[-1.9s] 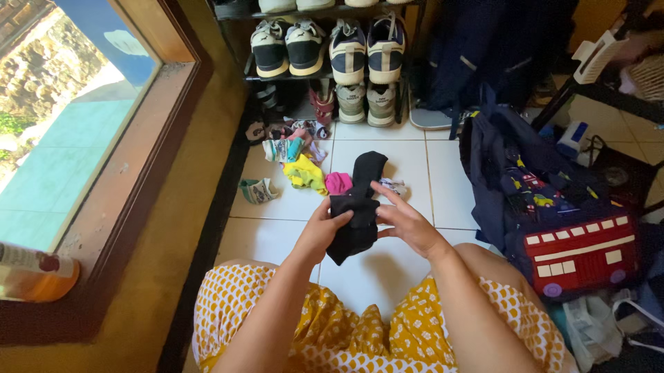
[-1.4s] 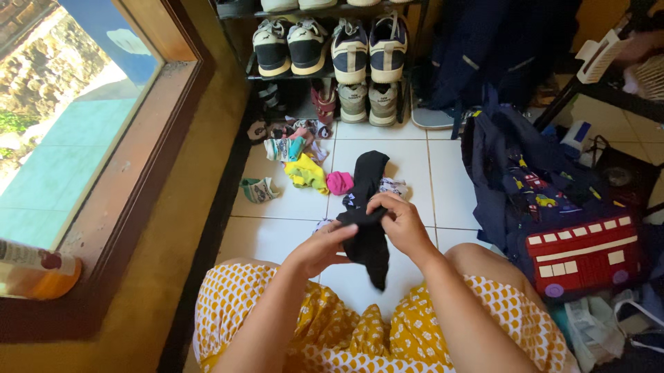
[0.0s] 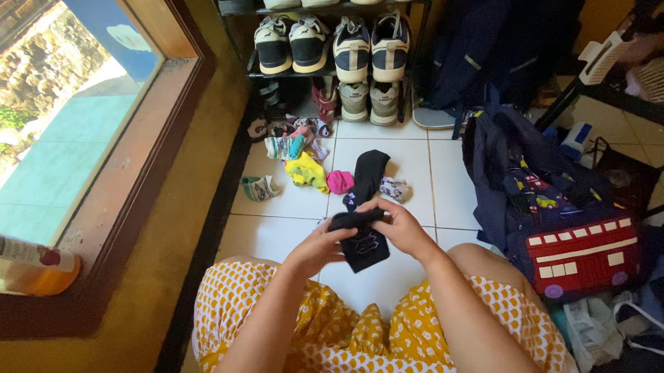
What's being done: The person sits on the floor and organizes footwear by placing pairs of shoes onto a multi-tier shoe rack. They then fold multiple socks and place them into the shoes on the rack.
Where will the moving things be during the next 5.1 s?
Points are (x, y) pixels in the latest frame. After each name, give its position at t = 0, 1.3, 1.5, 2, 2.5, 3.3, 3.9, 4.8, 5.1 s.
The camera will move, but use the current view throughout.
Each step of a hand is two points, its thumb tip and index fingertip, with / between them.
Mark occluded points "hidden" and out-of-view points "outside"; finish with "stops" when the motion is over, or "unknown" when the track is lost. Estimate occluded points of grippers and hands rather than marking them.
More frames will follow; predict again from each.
black sock with purple lettering: (360, 237) (357, 210) (363, 219) (367, 239) (367, 220) (343, 209) (356, 207) (309, 204) (309, 204)
left hand: (352, 231)/(352, 219) (357, 228)/(345, 205) (352, 223)/(352, 217) (359, 248)/(364, 231) (369, 234)/(357, 222) (342, 209)/(336, 203) (347, 226)/(342, 205) (300, 224)/(298, 216) (306, 222)/(303, 215)
right hand: (369, 225)/(361, 214) (364, 211)/(363, 197) (373, 214)/(368, 196) (368, 231)/(363, 222) (384, 217)/(394, 219) (353, 227)/(353, 225) (373, 217)/(370, 189) (360, 223)/(361, 208) (356, 217)/(357, 204)

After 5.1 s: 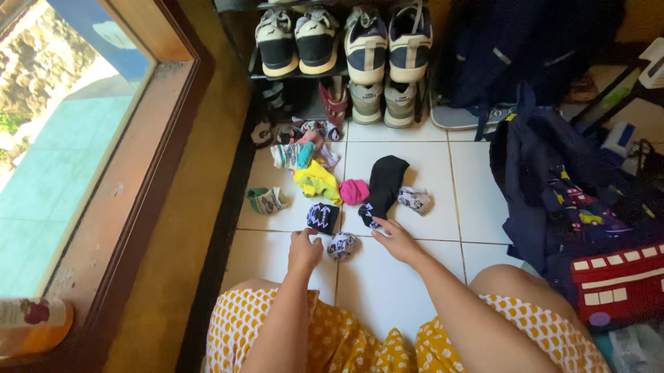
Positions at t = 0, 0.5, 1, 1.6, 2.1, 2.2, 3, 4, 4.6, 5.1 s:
black sock with purple lettering: (384, 189) (372, 214) (385, 262) (379, 249) (369, 245) (369, 244) (368, 249) (369, 252) (386, 228) (389, 239)
left hand: (317, 239)/(314, 231) (372, 235)/(366, 224) (382, 261)/(383, 256) (377, 264)/(373, 246) (367, 251)/(355, 238) (366, 251)/(354, 238) (363, 250)/(354, 244) (366, 253)/(372, 247) (347, 246)/(348, 245) (346, 244)/(354, 242)
right hand: (373, 233)/(373, 217) (382, 229)/(394, 222) (399, 253)/(388, 243) (383, 256)/(384, 244) (382, 257)/(385, 243) (380, 258)/(386, 245) (387, 256)/(392, 235) (392, 237)/(379, 241) (435, 208)/(423, 206) (453, 209)/(441, 208)

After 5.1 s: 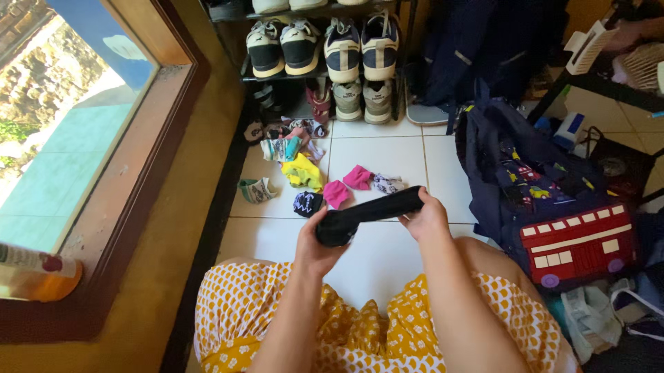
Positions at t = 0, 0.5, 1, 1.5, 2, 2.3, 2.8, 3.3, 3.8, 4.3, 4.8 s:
black sock with purple lettering: (367, 212) (378, 208) (381, 206) (384, 206) (371, 210) (371, 212) (369, 219) (376, 239) (366, 219) (373, 231) (369, 243)
left hand: (326, 212)/(333, 211) (290, 220)/(292, 219) (299, 203)/(307, 196) (299, 219)/(307, 207) (301, 208)/(296, 208) (295, 207)/(293, 214) (366, 218)/(353, 187) (352, 194)/(362, 191) (370, 212)/(358, 198) (366, 215)/(370, 207) (365, 221)/(370, 224)
right hand: (425, 187)/(415, 187) (462, 179)/(452, 176) (475, 172)/(464, 172) (476, 168)/(458, 177) (430, 176)/(431, 175) (435, 170)/(443, 170) (373, 209)/(370, 186) (389, 202)/(367, 190) (377, 207)/(371, 195) (384, 204)/(371, 189) (375, 213)/(370, 207)

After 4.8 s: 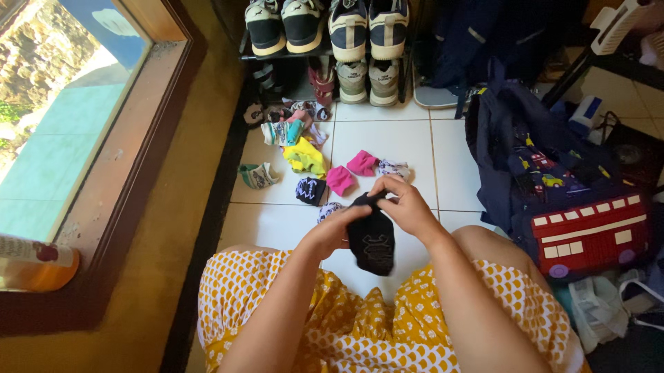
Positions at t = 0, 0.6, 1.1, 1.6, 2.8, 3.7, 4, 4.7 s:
black sock with purple lettering: (371, 233) (364, 224) (378, 237) (354, 215) (349, 214) (354, 239) (350, 223) (336, 206)
left hand: (367, 211)/(372, 214) (356, 211)/(361, 185) (364, 222)/(368, 221) (358, 221)/(356, 211) (324, 205)/(344, 202) (350, 246)/(350, 230) (351, 232)/(344, 237) (331, 216)/(318, 218)
right hand: (378, 203)/(373, 197) (370, 210)/(362, 192) (380, 220)/(366, 217) (382, 188)/(379, 193) (343, 225)/(358, 189) (359, 237)/(352, 230) (365, 220)/(370, 215) (344, 220)/(341, 193)

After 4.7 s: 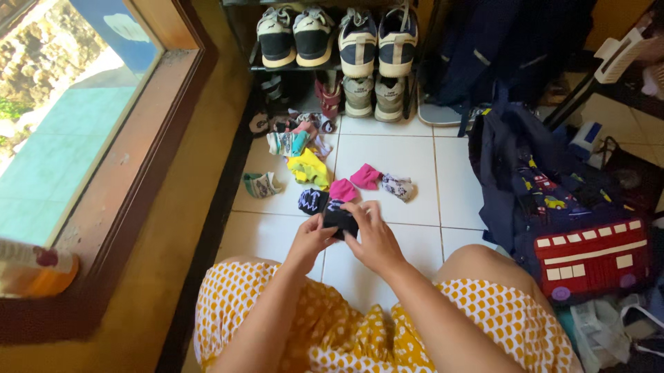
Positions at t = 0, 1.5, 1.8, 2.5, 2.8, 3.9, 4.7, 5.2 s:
black sock with purple lettering: (312, 201) (329, 127) (334, 123) (347, 112) hidden hidden hidden hidden
black sock with purple lettering: (340, 220) (399, 96) hidden hidden hidden hidden hidden hidden
turquoise and white patterned sock: (287, 143) (287, 143) (287, 143) (287, 143) (287, 143) (287, 137) (308, 147) (393, 174)
green and white patterned sock: (260, 184) (260, 184) (260, 184) (260, 184) (260, 184) (260, 184) (263, 178) (299, 177)
left hand: (334, 229)/(321, 231) (333, 148)/(321, 137) (335, 143)/(329, 135) (330, 138)/(326, 140) (325, 138)/(323, 140) (293, 139)/(289, 130) (267, 193)/(262, 192) (306, 177)/(312, 177)
right hand: (348, 234)/(347, 207) (400, 87)/(409, 80) (386, 88)/(406, 83) (361, 117)/(363, 112) (366, 86)/(382, 80) (344, 95)/(358, 78) (312, 142)/(312, 144) (399, 158)/(394, 149)

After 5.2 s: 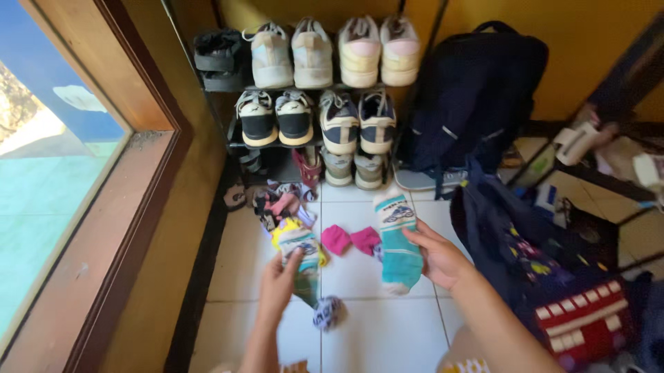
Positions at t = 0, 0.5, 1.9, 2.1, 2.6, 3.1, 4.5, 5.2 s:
turquoise and white patterned sock: (398, 245) (383, 294) (380, 286) (398, 314) (402, 296) (410, 304) (415, 141) outside
green and white patterned sock: (302, 263) (372, 361) outside outside outside outside hidden hidden
left hand: (300, 250)/(305, 248) (343, 294)/(350, 302) (372, 303)/(378, 284) (388, 300)/(399, 294) (396, 298)/(393, 277) (417, 309)/(412, 289) (404, 154)/(388, 126) outside
right hand: (406, 230)/(395, 216) (388, 284)/(383, 265) (410, 348)/(399, 328) (410, 328)/(400, 314) (412, 330)/(407, 308) (423, 310)/(423, 300) (421, 158)/(421, 136) outside

